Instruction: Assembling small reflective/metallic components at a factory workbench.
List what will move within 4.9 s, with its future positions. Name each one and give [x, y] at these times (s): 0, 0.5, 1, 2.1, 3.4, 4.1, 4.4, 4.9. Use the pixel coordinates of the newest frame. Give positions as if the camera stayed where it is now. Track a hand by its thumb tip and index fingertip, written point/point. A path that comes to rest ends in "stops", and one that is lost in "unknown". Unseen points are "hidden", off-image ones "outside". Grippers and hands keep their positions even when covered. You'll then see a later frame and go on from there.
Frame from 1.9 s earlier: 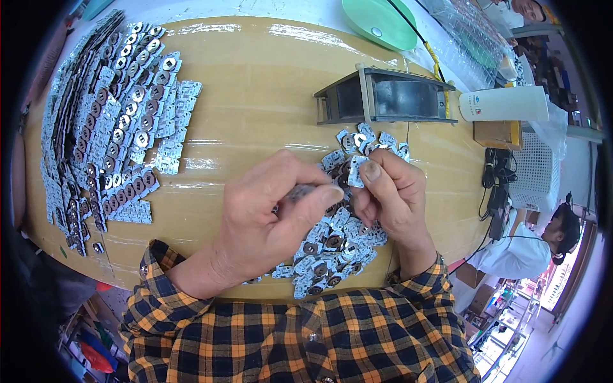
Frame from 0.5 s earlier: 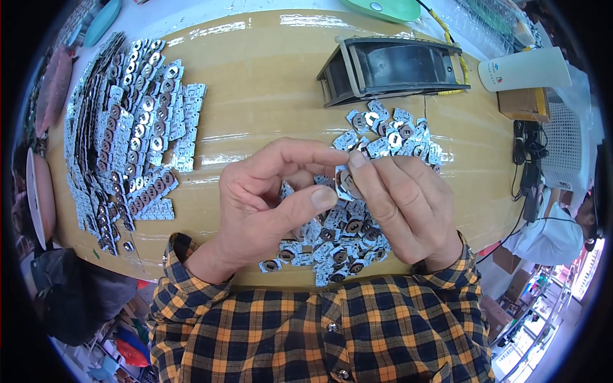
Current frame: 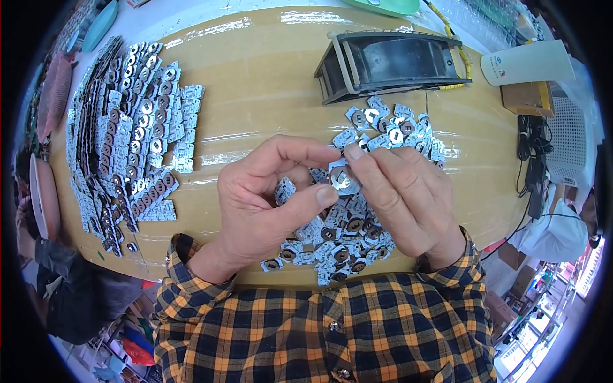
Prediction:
small circuit board with coin cell: [343, 178] [349, 174] [349, 178] [359, 152] [333, 144] [338, 162] [344, 197] [520, 168]
short strip of circuit boards: [284, 191] [288, 193] [301, 196] [288, 192] hidden hidden hidden [326, 219]
left hand: [328, 195]/[329, 157] [335, 188]/[334, 169] [339, 190]/[330, 202] [325, 176]/[327, 161] [321, 160]/[321, 165] [329, 172]/[321, 175] [343, 200]/[330, 205] [346, 232]/[350, 203]
right hand: [376, 191]/[364, 152] [368, 178]/[368, 170] [363, 171]/[367, 181] [375, 145]/[378, 160] [343, 154]/[342, 164] [363, 164]/[366, 164] [360, 194]/[367, 188] [537, 165]/[531, 159]

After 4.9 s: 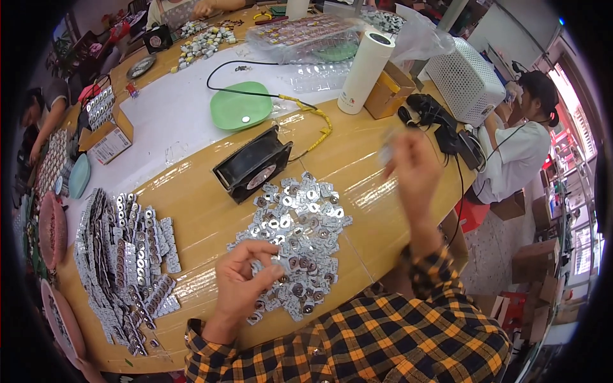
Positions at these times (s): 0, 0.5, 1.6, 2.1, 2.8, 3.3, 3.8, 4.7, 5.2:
small circuit board with coin cell: [386, 153] [429, 79] hidden hidden hidden hidden hidden hidden hidden
short strip of circuit boards: [263, 266] [254, 239] [264, 249] [268, 245] [260, 239] [283, 252] [259, 243] [262, 238] [268, 241]
left hand: [280, 269]/[275, 252] [252, 248]/[238, 218] [265, 253]/[260, 231] [261, 246]/[264, 239] [261, 244]/[253, 234] [279, 255]/[280, 247] [261, 247]/[258, 235] [258, 242]/[258, 231] [260, 244]/[261, 235]
right hand: [396, 139]/[391, 140] [432, 81]/[426, 85] [284, 233]/[289, 239] [279, 233]/[289, 242] [275, 228]/[287, 240] [278, 213]/[290, 227] [277, 221]/[291, 234] [280, 220]/[287, 232] [280, 228]/[287, 237]

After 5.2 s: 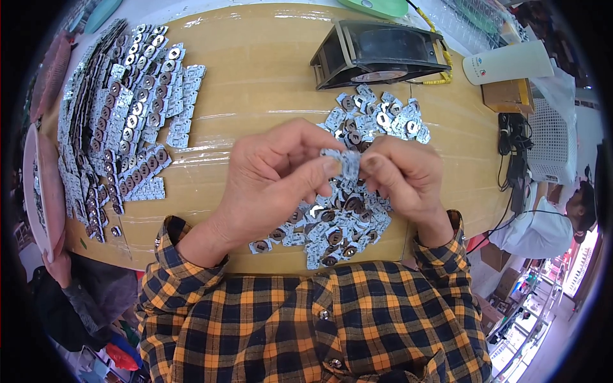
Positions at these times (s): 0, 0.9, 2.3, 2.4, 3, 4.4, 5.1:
short strip of circuit boards: [340, 163] [334, 150] [334, 144] [336, 146] [353, 171] hidden hidden
left hand: [329, 162]/[335, 149] [330, 156]/[336, 137] [320, 149]/[329, 132] [322, 151]/[331, 132] [341, 174]/[348, 162] [211, 108]/[203, 108] [238, 115]/[225, 99]
right hand: [368, 156]/[364, 169] [362, 140]/[360, 166] [360, 146]/[360, 160] [362, 147]/[361, 159] [367, 150]/[365, 182] [389, 122]/[382, 146] [380, 130]/[372, 151]

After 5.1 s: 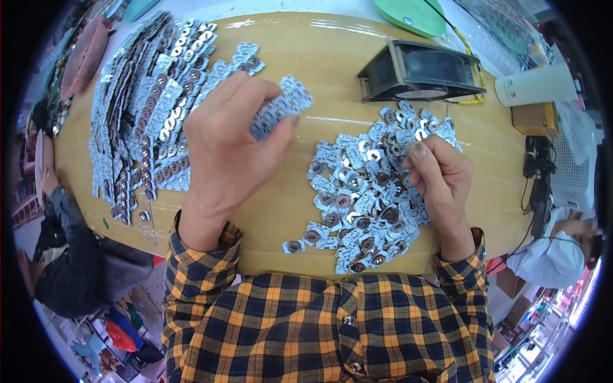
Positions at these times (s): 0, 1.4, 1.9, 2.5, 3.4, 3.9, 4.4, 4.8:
long strip of circuit boards: [278, 109] [351, 178] [357, 171] [340, 168] [351, 174] [348, 177] [356, 191] [354, 129]
left hand: [286, 118]/[275, 101] [370, 196]/[369, 187] [358, 172]/[369, 158] [360, 181]/[353, 174] [375, 195]/[369, 185] [378, 201]/[379, 183] [375, 196]/[374, 183] [351, 141]/[363, 121]
right hand: [419, 145]/[409, 164] [401, 170]/[401, 198] [397, 165]/[396, 191] [406, 167]/[394, 182] [389, 197]/[389, 211] [404, 179]/[398, 211] [406, 164]/[402, 195] [412, 158]/[409, 171]

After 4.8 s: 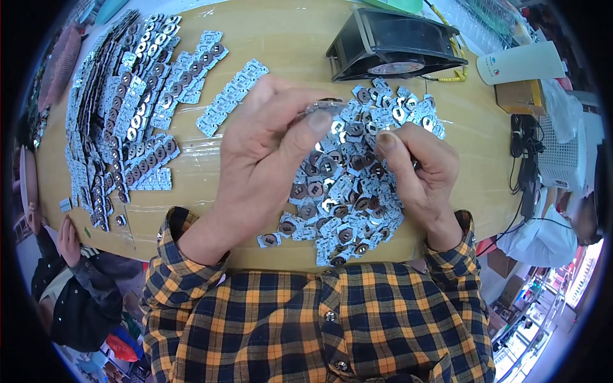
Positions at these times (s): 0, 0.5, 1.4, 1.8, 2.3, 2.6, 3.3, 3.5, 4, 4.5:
long strip of circuit boards: [321, 108] [316, 124] [320, 150] [360, 155] [364, 148] [365, 167] [324, 162] [328, 151] [320, 154] [301, 136]
left hand: [318, 122]/[331, 100] [300, 110]/[291, 94] [339, 158]/[326, 149] [354, 176]/[340, 164] [367, 170]/[350, 164] [372, 162]/[363, 165] [336, 170]/[333, 166] [328, 159]/[334, 151] [337, 155]/[338, 139] [322, 132]/[322, 122]
right hand: [389, 137]/[386, 152] [382, 153]/[372, 169] [393, 152]/[392, 171] [387, 151]/[397, 173] [388, 143]/[388, 158] [391, 139]/[395, 162] [356, 136]/[355, 161] [362, 137]/[360, 163] [378, 142]/[372, 166] [352, 182]/[353, 200]

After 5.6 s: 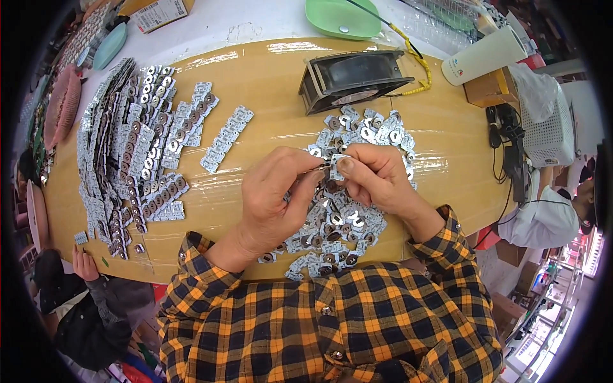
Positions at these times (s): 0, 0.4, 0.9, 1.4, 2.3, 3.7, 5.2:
long strip of circuit boards: [311, 172] [315, 173] [305, 185] [301, 184] [291, 179] [313, 169] [318, 174]
left hand: [314, 173]/[318, 162] [316, 174]/[319, 163] [312, 190]/[314, 182] [308, 184]/[308, 181] [294, 180]/[285, 179] [318, 172]/[320, 160] [327, 178]/[334, 166]
right hand: [343, 160]/[346, 182] [345, 155]/[349, 179] [334, 169]/[345, 180] [330, 186]/[340, 184] [315, 183]/[325, 191] [349, 154]/[350, 180] [346, 169]/[350, 182]

